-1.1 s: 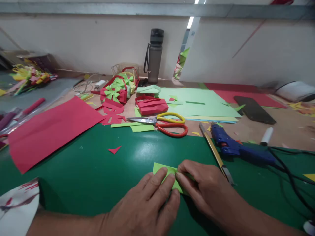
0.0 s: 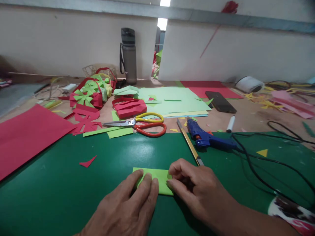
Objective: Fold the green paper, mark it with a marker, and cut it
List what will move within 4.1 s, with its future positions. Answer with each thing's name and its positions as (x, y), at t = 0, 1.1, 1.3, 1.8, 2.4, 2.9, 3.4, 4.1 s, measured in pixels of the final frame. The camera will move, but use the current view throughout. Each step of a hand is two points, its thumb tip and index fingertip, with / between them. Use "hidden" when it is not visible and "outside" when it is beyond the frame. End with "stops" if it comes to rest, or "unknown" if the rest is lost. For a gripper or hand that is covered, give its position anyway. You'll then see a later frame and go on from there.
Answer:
small folded green paper: (155, 180) (156, 179) (157, 178) (154, 182) (152, 180) (151, 181) (152, 180) (161, 178)
left hand: (163, 233)/(160, 185) outside/(164, 183) outside/(162, 189) outside/(151, 198) (130, 218)/(136, 194) outside/(136, 210) (142, 235)/(144, 205) (133, 208)/(132, 195)
right hand: (173, 178)/(174, 183) (179, 189)/(163, 178) (177, 204)/(160, 193) (177, 199)/(155, 193) (186, 198)/(164, 193) (183, 207)/(162, 208) (166, 208)/(155, 200) (192, 208)/(177, 206)

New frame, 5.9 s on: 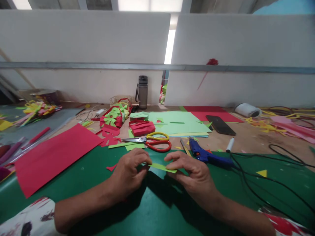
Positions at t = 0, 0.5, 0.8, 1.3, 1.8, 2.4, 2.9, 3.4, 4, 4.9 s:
small folded green paper: (161, 168) (154, 162) (159, 174) (160, 178) (163, 180) (165, 185) (166, 187) (166, 192) (166, 192) (170, 175)
left hand: (149, 167)/(152, 170) (152, 159)/(158, 167) (160, 171)/(165, 174) (166, 177)/(164, 177) (171, 182)/(178, 185) (169, 186)/(176, 198) (168, 187)/(178, 195) (166, 181)/(169, 200) (167, 180)/(165, 199) (162, 181)/(160, 175)
right hand: (167, 169)/(167, 172) (170, 167)/(166, 150) (171, 186)/(158, 188) (167, 201)/(155, 199) (164, 181)/(165, 189) (169, 177)/(174, 187) (169, 177)/(174, 185) (167, 179)/(174, 189) (166, 179)/(174, 189) (173, 164)/(175, 173)

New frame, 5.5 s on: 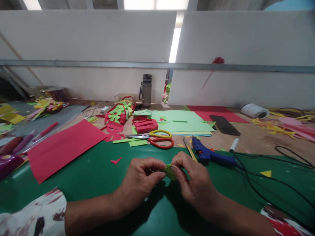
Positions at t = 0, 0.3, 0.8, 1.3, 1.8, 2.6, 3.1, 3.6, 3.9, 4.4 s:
small folded green paper: (170, 172) (172, 174) (170, 173) (171, 177) (168, 166) (168, 171) (165, 170) (162, 176) (164, 180) (163, 177)
left hand: (165, 172)/(168, 172) (168, 177)/(167, 180) (166, 176)/(163, 172) (163, 177)/(163, 184) (161, 171)/(156, 182) (162, 177)/(159, 187) (160, 175)/(156, 185) (159, 183)/(158, 192) (160, 185)/(156, 193) (162, 187)/(157, 193)
right hand: (175, 166)/(174, 173) (176, 167)/(176, 175) (176, 167)/(176, 175) (175, 169)/(174, 178) (167, 173)/(167, 164) (166, 177)/(172, 187) (166, 178)/(167, 186) (166, 183)/(168, 192) (168, 187)/(172, 197) (165, 184)/(169, 195)

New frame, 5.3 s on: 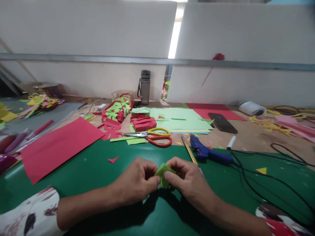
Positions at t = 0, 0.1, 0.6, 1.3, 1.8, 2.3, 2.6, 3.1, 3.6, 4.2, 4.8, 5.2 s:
small folded green paper: (164, 174) (164, 177) (161, 169) (162, 173) (160, 173) (174, 180) (182, 183) (191, 158) (234, 160) (212, 161) (153, 183) (152, 182)
white marker with black end: (231, 142) (231, 142) (231, 142) (231, 142) (231, 142) (231, 142) (231, 142) (231, 142) (227, 147) (227, 125) (178, 159) (185, 171)
left hand: (160, 179)/(154, 186) (159, 179)/(154, 187) (164, 177)/(162, 180) (162, 166)/(158, 177) (152, 169)/(153, 168) (163, 193)/(176, 188) (171, 194)/(185, 189) (185, 159)/(188, 163) (228, 159)/(230, 164) (204, 160)/(207, 165) (148, 189)/(150, 191) (156, 223)/(156, 190)
right hand: (163, 173)/(166, 178) (165, 170)/(168, 176) (166, 169)/(169, 175) (166, 169)/(170, 179) (165, 166)/(170, 179) (173, 174)/(179, 181) (183, 179)/(185, 185) (203, 149)/(202, 151) (230, 147)/(229, 140) (223, 133)/(223, 128) (173, 158)/(171, 159) (171, 168)/(174, 170)

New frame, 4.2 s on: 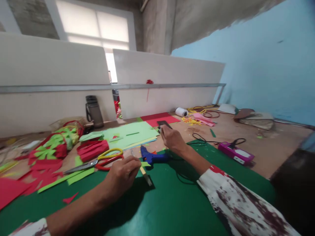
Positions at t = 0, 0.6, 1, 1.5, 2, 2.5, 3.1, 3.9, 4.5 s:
small folded green paper: (145, 165) (91, 218) (93, 217) (96, 215) (91, 215) stops
white marker with black end: (160, 129) (114, 176) (114, 186) (109, 189) (106, 190) (104, 191) (120, 189) (115, 192) (115, 193)
left hand: (138, 167)/(142, 170) (81, 231)/(89, 231) outside/(96, 225) outside/(99, 225) outside/(93, 232) outside/(93, 232) outside/(93, 232) outside/(96, 230) outside/(94, 232)
right hand: (157, 137)/(157, 132) (109, 178)/(110, 179) (106, 190)/(109, 190) (103, 195)/(99, 196) (99, 195)/(97, 197) (98, 196)/(95, 199) (113, 194)/(109, 196) (109, 197)/(106, 200) (108, 197)/(106, 202)

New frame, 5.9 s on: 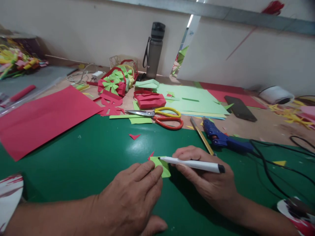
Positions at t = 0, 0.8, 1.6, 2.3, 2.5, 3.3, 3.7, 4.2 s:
white marker with black end: (192, 164) (195, 164) (200, 168) (204, 169) (211, 172) (208, 173) (210, 175) (207, 173)
right hand: (178, 164)/(177, 163) (180, 163)/(181, 164) (184, 166)/(186, 168) (188, 168)/(189, 170) (192, 169)/(194, 171) (191, 171)/(192, 175) (192, 172)/(193, 176) (190, 170)/(190, 172)

